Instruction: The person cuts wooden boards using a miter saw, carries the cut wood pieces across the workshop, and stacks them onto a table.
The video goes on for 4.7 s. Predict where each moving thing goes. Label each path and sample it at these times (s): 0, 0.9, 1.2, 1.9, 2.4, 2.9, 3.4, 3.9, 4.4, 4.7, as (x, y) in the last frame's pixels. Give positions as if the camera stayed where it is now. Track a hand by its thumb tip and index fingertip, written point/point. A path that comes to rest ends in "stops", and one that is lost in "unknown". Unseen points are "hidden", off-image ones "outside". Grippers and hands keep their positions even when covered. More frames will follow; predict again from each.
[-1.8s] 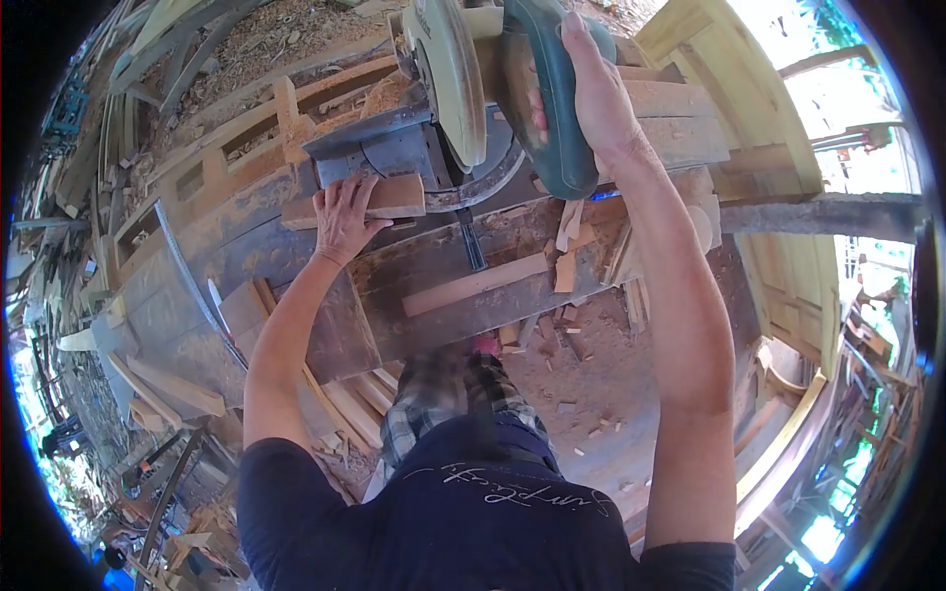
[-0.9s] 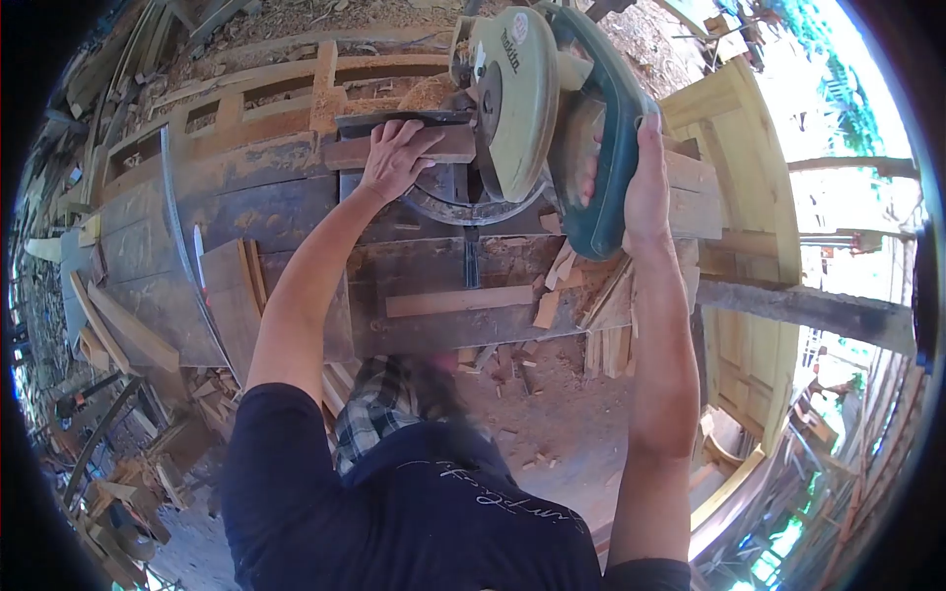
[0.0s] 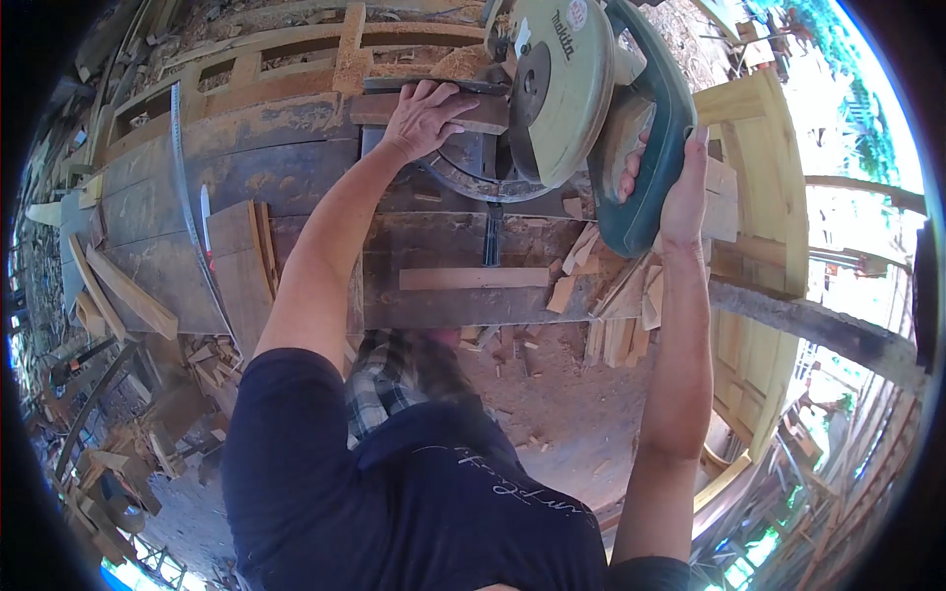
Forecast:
green Makita miter saw head: (599, 111) (607, 95) (604, 98) (595, 116) (593, 119) (597, 113) (597, 115) (598, 118) (590, 126) (585, 131)
right hand: (705, 129)/(640, 138) (721, 105)/(657, 120) (719, 109)/(655, 123) (707, 130)/(641, 137) (694, 142)/(632, 146) (706, 131)/(640, 135) unknown

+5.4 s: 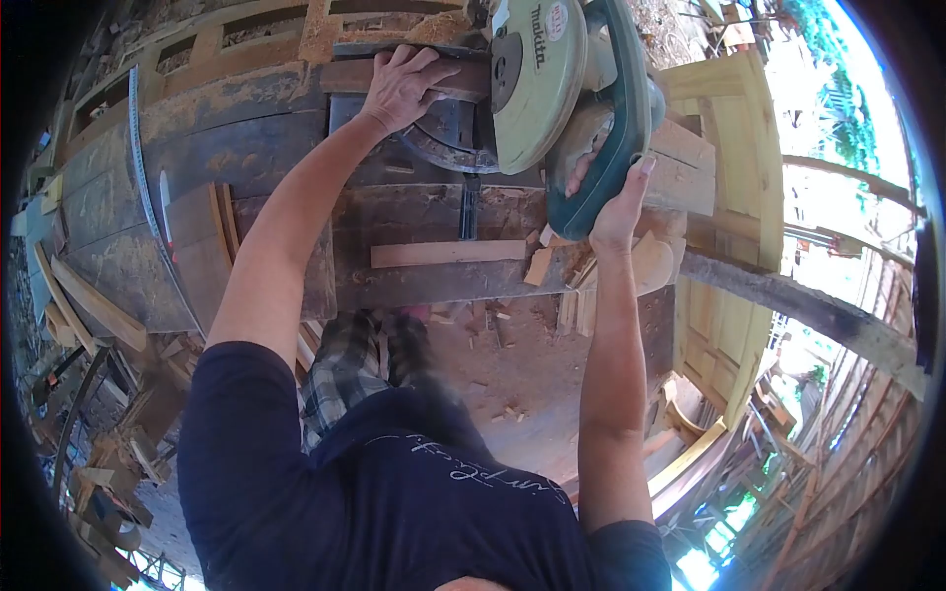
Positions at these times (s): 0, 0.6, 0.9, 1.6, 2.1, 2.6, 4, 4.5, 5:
thick wooden block: (406, 78) (386, 103) (408, 108) (424, 314) (426, 376) (296, 356) (154, 298) stops
green Makita miter saw head: (571, 103) (598, 78) (630, 46) (620, 40) stops
wide flat brown board: (228, 226) (228, 226) (228, 226) (228, 226) (228, 226) (228, 226) (259, 307) (313, 274) (441, 217)
wide flat brown board: (200, 253) (200, 253) (200, 253) (200, 253) (200, 253) (200, 253) (215, 278) (224, 259) (224, 259)
left hand: (433, 93)/(458, 68) (409, 116)/(430, 75) (400, 154)/(395, 91) (409, 312)/(429, 263) (418, 367)/(446, 341) (305, 362)/(280, 322) (249, 304)/(187, 285) (323, 316)/(297, 290) (424, 266)/(400, 232)
right hand: (653, 158)/(596, 148) (696, 96)/(655, 110) (705, 38)/(687, 64) (565, 274)/(550, 245) (490, 333)/(457, 312) (419, 358)/(408, 349) (332, 346)/(324, 330) (371, 338)/(362, 319) (773, 126)/(740, 123)

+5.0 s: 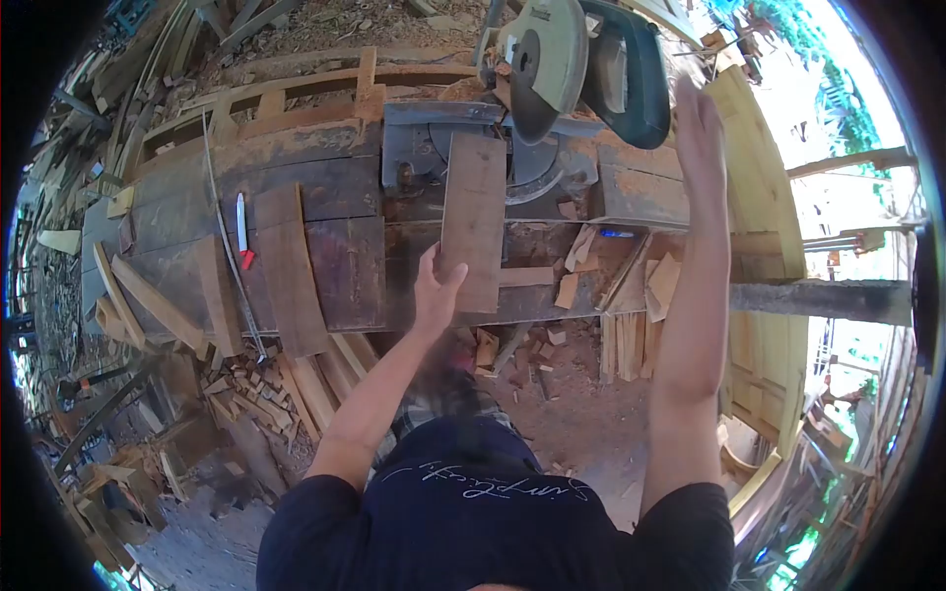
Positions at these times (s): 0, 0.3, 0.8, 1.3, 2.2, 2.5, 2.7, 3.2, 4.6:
green Makita miter saw head: (585, 66) (587, 70) (579, 87) (576, 95) (569, 110) (566, 122) (565, 122) (561, 125) (562, 132)
wide flat brown board: (473, 222) (481, 201) stops
left hand: (462, 268)/(442, 245) (477, 242)/(453, 225) stops
right hand: (675, 77)/(667, 94) (631, 12)/(622, 48) (654, 37)/(615, 69) (654, 49)/(610, 78) (640, 73)/(605, 102) (634, 91)/(601, 115) (633, 95)/(600, 117) (630, 106)/(595, 126) (622, 121)/(590, 139)

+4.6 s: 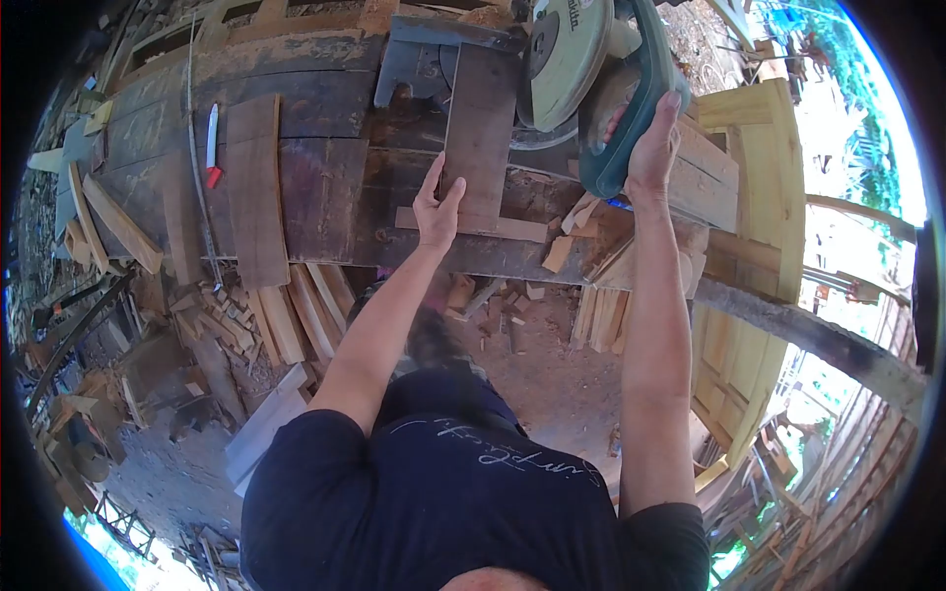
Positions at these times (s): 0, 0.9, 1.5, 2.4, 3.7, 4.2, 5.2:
green Makita miter saw head: (597, 84) (592, 92) (584, 94) (577, 94) (578, 91) (581, 92) (615, 71)
wide flat brown board: (479, 136) (480, 137) (479, 137) (478, 137) (476, 138) (479, 138) (458, 161)
left hand: (462, 181)/(444, 156) (461, 180)/(443, 153) (462, 179)/(442, 152) (460, 181)/(444, 154) (462, 175)/(442, 149) (463, 176)/(446, 152) (424, 205)/(412, 176)
right hand: (675, 92)/(630, 101) (662, 107)/(619, 112) (651, 116)/(611, 116) (642, 126)/(604, 123) (644, 124)/(604, 121) (642, 124)/(606, 120) (715, 57)/(664, 68)

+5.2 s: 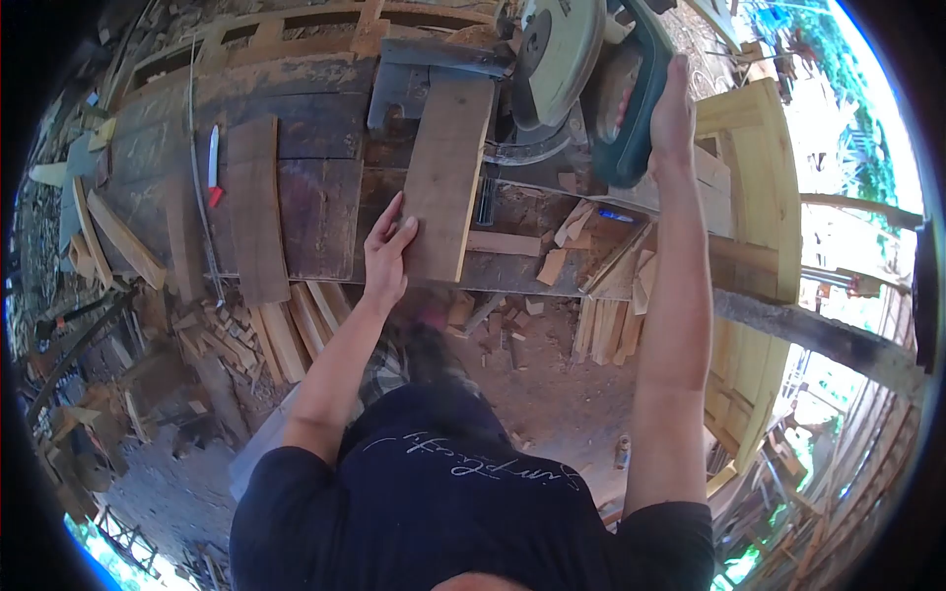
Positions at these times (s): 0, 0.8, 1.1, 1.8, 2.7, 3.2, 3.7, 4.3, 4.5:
green Makita miter saw head: (591, 81) (621, 54) (624, 52) (616, 33) (592, 67) (589, 73) stops
wide flat brown board: (448, 177) (407, 249) (393, 266) (455, 180) (464, 156) stops
left hand: (416, 221)/(404, 194) (378, 326)/(407, 321) (370, 342)/(406, 323) (435, 226)/(420, 198) (446, 197)/(427, 170) stops
right hand: (687, 59)/(640, 74) (713, 0)/(673, 28) (710, 4)/(672, 37) outside/(664, 20) (684, 66)/(628, 89) (676, 78)/(620, 99) (669, 87)/(614, 105) unknown

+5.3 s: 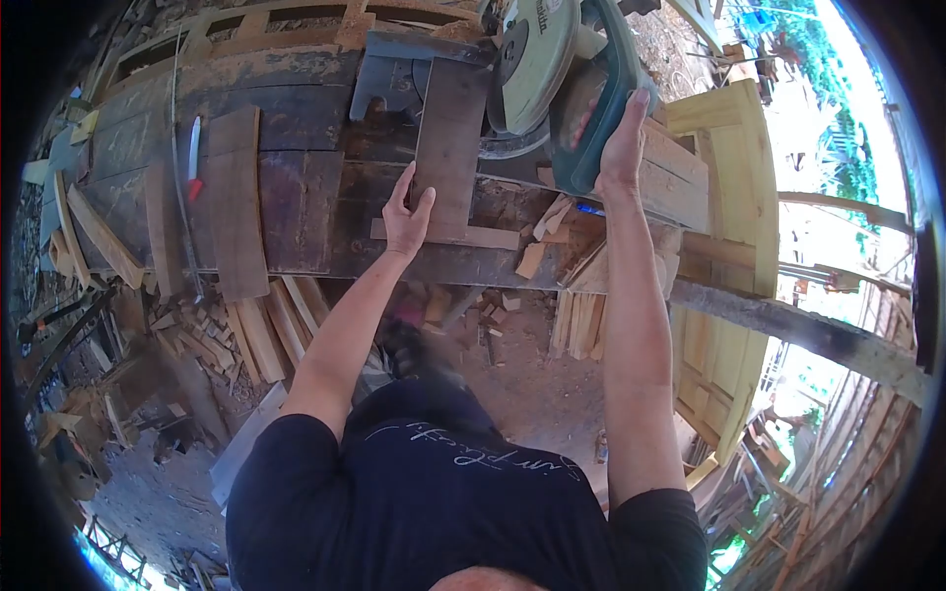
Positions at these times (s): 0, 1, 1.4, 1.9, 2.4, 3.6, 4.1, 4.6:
green Makita miter saw head: (563, 80) (568, 72) (568, 75) (565, 79) (565, 83) (599, 29) (595, 17) (595, 17)
wide flat brown board: (449, 148) (448, 147) (450, 147) (450, 148) (450, 149) (419, 169) (380, 219) (281, 201)
left hand: (431, 190)/(413, 161) (431, 192)/(413, 164) (431, 190)/(413, 163) (433, 190)/(414, 163) (431, 191)/(413, 164) (392, 217)/(377, 188) (352, 276)/(334, 244) (275, 277)/(250, 252)
right hand: (646, 92)/(591, 106) (652, 86)/(596, 101) (652, 86)/(596, 101) (643, 96)/(588, 109) (634, 105)/(582, 115) (689, 8)/(649, 39) (629, 172)/(609, 166) (290, 229)/(305, 220)

